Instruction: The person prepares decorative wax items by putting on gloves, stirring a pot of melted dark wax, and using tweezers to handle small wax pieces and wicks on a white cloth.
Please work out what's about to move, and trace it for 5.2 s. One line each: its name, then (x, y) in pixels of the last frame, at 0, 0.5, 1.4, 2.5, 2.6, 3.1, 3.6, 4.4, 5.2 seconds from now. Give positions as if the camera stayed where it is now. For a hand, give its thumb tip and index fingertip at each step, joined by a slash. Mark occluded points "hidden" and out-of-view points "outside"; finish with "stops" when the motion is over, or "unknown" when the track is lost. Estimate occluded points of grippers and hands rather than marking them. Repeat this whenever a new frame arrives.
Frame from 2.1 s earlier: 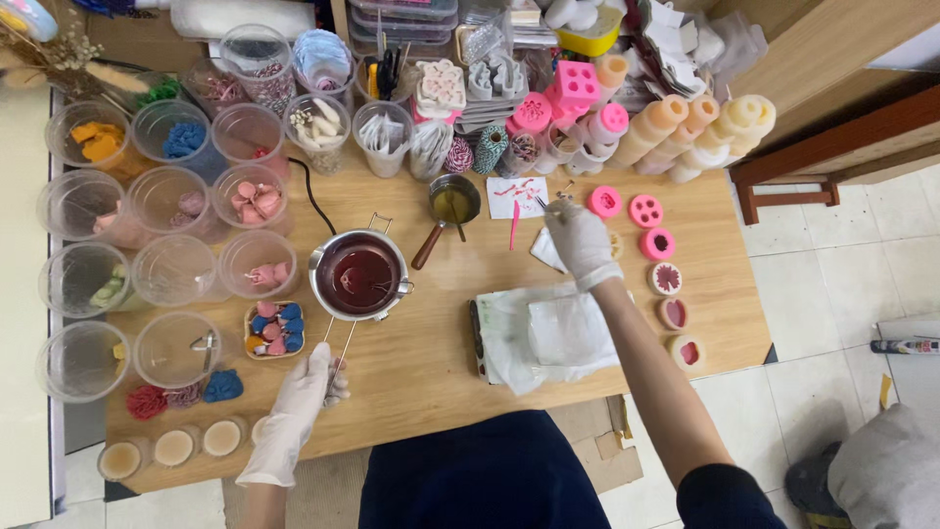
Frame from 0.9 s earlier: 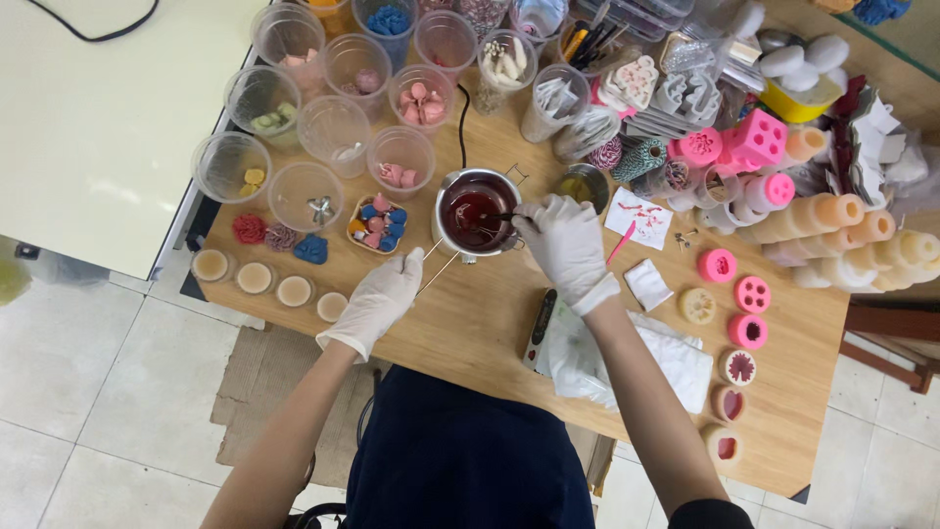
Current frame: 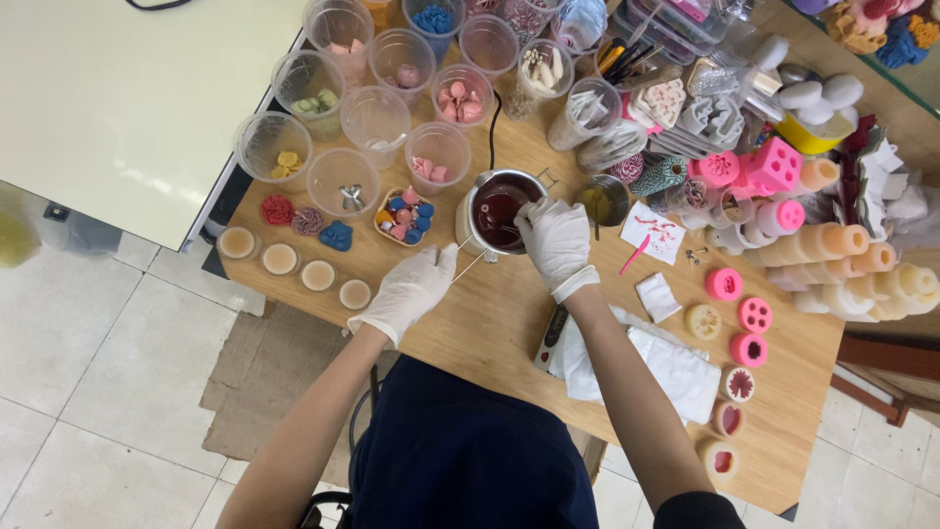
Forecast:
black metal tweezers: (514, 222) (536, 217) (563, 204) (531, 205) (529, 207) (549, 203) (545, 204) (558, 205) (565, 203)
right hand: (519, 219)/(526, 219) (545, 216)/(551, 219) (576, 208)/(585, 214) (532, 209)/(545, 214) (535, 206)/(551, 211) (549, 198)/(569, 211) (548, 199)/(563, 210) (573, 202)/(582, 210) (577, 202)/(588, 207)

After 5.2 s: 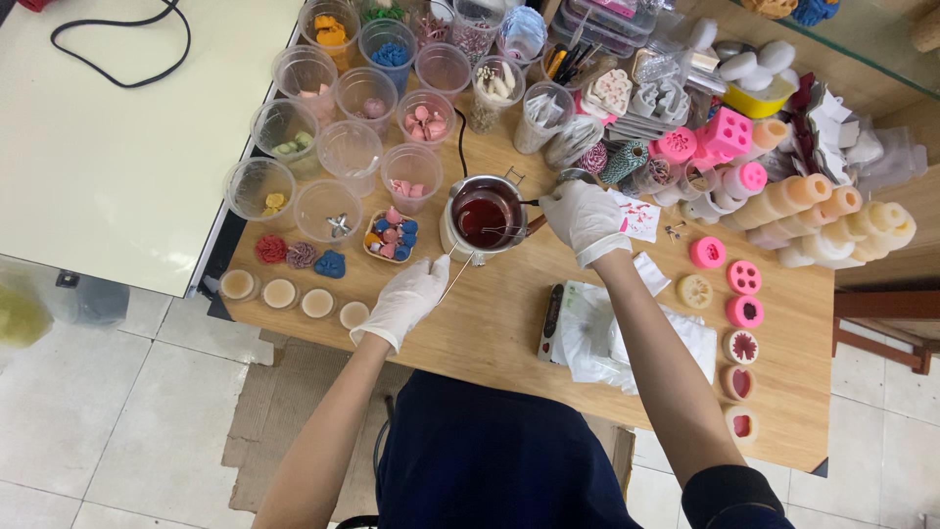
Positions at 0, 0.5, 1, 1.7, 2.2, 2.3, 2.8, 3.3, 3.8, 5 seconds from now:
black metal tweezers: (532, 203) (515, 203) (505, 208) (507, 182) (524, 199) (536, 195) (660, 219) (669, 233) (657, 244) (659, 237)
left hand: (442, 256)/(433, 278) (442, 255)/(433, 278) (443, 256)/(432, 278) (446, 261)/(433, 281) (450, 262)/(433, 276) (453, 264)/(427, 259) (472, 253)/(434, 206) (468, 229)/(458, 205) (466, 231)/(458, 205) (475, 250)/(472, 220)
right hand: (543, 200)/(554, 204) (535, 195)/(536, 197) (527, 197)/(532, 191) (530, 189)/(536, 189) (543, 184)/(548, 184) (556, 184)/(564, 183) (676, 227)/(673, 237) (677, 241)/(675, 248) (663, 245)/(659, 249) (663, 250)/(662, 252)

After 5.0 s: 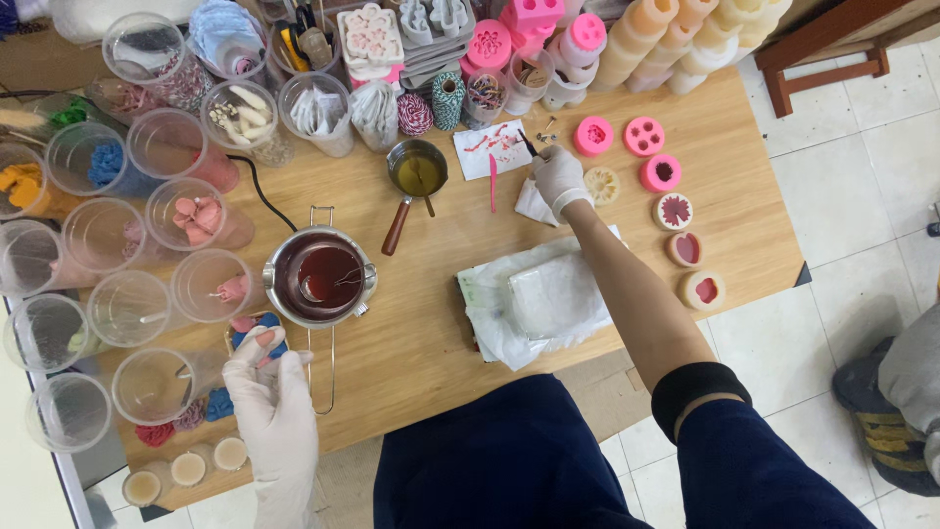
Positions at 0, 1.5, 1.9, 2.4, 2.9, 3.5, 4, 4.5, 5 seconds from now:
black metal tweezers: (529, 145) (526, 142) (528, 147) (531, 149) (468, 181) (475, 194) stops
left hand: (293, 365)/(268, 337) (314, 356)/(292, 328) (320, 358)/(296, 330) (334, 352)/(309, 319) (406, 340)/(387, 308) (433, 335)/(419, 301) (437, 335)/(421, 297) (445, 330)/(427, 291) (421, 345)/(402, 304)
right hand: (537, 160)/(539, 160) (537, 148)/(544, 145) (538, 158)/(545, 157) (536, 162)/(543, 163) (471, 194)/(487, 193) (540, 162)/(551, 163) (534, 180)/(539, 176) (517, 183)/(523, 180) (517, 152)/(521, 153)

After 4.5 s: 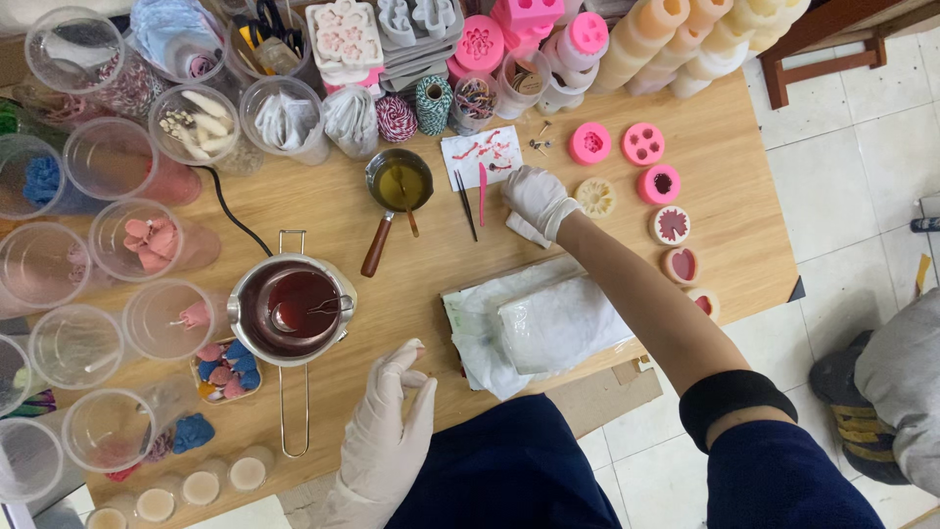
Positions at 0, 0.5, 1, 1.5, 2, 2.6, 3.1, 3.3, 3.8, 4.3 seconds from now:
left hand: (430, 388)/(410, 346) (404, 406)/(382, 364) (421, 485)/(397, 442) (408, 477)/(398, 442) (429, 430)/(420, 393) (435, 443)/(425, 406) (397, 497)/(381, 473) (334, 503)/(318, 478) (273, 471)/(230, 457) (275, 473)/(239, 453)
right hand: (509, 199)/(516, 195) (509, 172)/(514, 171) (297, 320)/(291, 305) (510, 190)/(513, 179) (523, 164)/(525, 153) (532, 191)/(526, 186) (265, 391)/(280, 370) (304, 364)/(300, 335) (404, 283)/(419, 270) (483, 210)/(502, 207)

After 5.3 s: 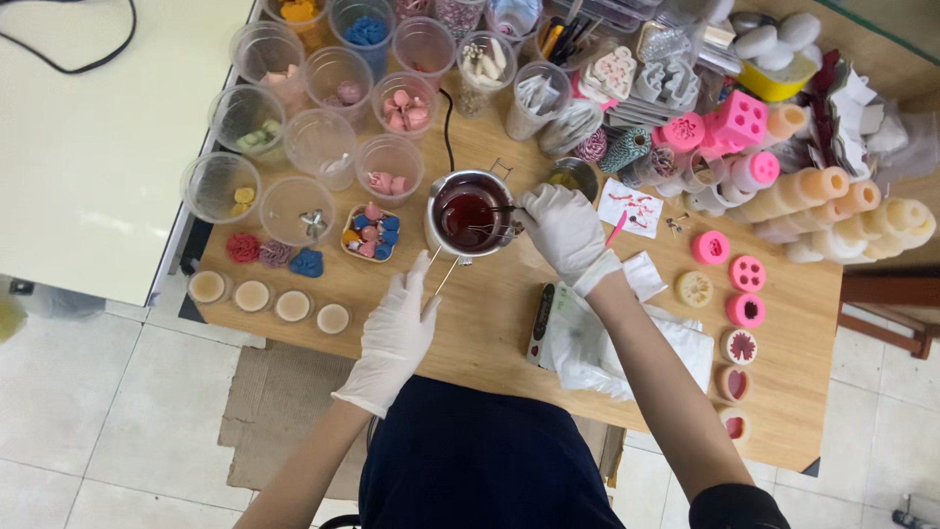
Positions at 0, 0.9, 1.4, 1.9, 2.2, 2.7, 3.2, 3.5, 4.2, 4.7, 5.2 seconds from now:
black metal tweezers: (508, 209) (502, 216) (501, 210) (502, 210) (520, 209) (535, 214) (536, 221) (541, 218) (537, 211) (542, 222) (540, 220)
left hand: (435, 300)/(418, 253) (435, 299)/(410, 254) (435, 299)/(408, 254) (435, 299)/(406, 254) (435, 298)/(406, 254) (445, 291)/(438, 250) stops
right hand: (517, 216)/(524, 206) (508, 223)/(510, 212) (511, 219)/(513, 208) (509, 218)/(511, 205) (529, 215)/(530, 202) (545, 229)/(544, 211) (545, 231)/(546, 215) (551, 227)/(555, 215) (552, 221)/(567, 226) (558, 227)/(574, 219) (560, 228)/(573, 215)

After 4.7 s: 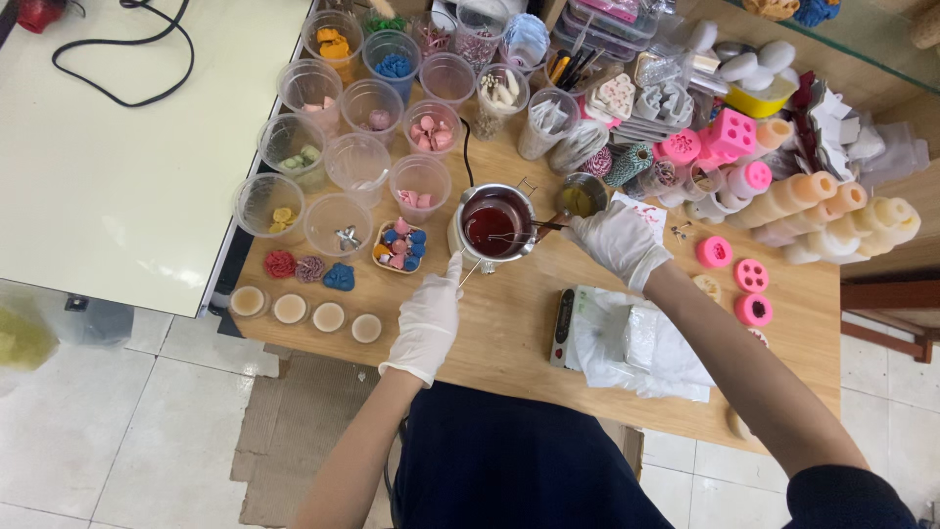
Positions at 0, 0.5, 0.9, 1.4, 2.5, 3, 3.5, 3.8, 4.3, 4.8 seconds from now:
black metal tweezers: (552, 225) (550, 224) (554, 229) (550, 229) (681, 264) (655, 277) (647, 274) (668, 257) (759, 270) (782, 292)
steel melting pot with wire handle: (496, 223) (492, 224) (496, 223) (490, 224) (497, 219) (487, 216) (496, 213) (527, 209) stops
left hand: (452, 293)/(455, 254) (456, 294)/(454, 253) (455, 294)/(455, 253) (451, 295)/(453, 252) (458, 288)/(458, 249) (454, 294)/(450, 254) (463, 290)/(461, 248) (523, 271)/(523, 224) (660, 267)/(655, 246) (654, 276)/(640, 263)
right hand: (567, 229)/(581, 221) (568, 231)/(579, 218) (568, 234)/(581, 227) (568, 239)/(576, 228) (695, 277)/(699, 276) (678, 287)/(677, 286) (669, 286)/(669, 286) (680, 270)/(682, 270) (759, 288)/(752, 288) (784, 306)/(762, 305)

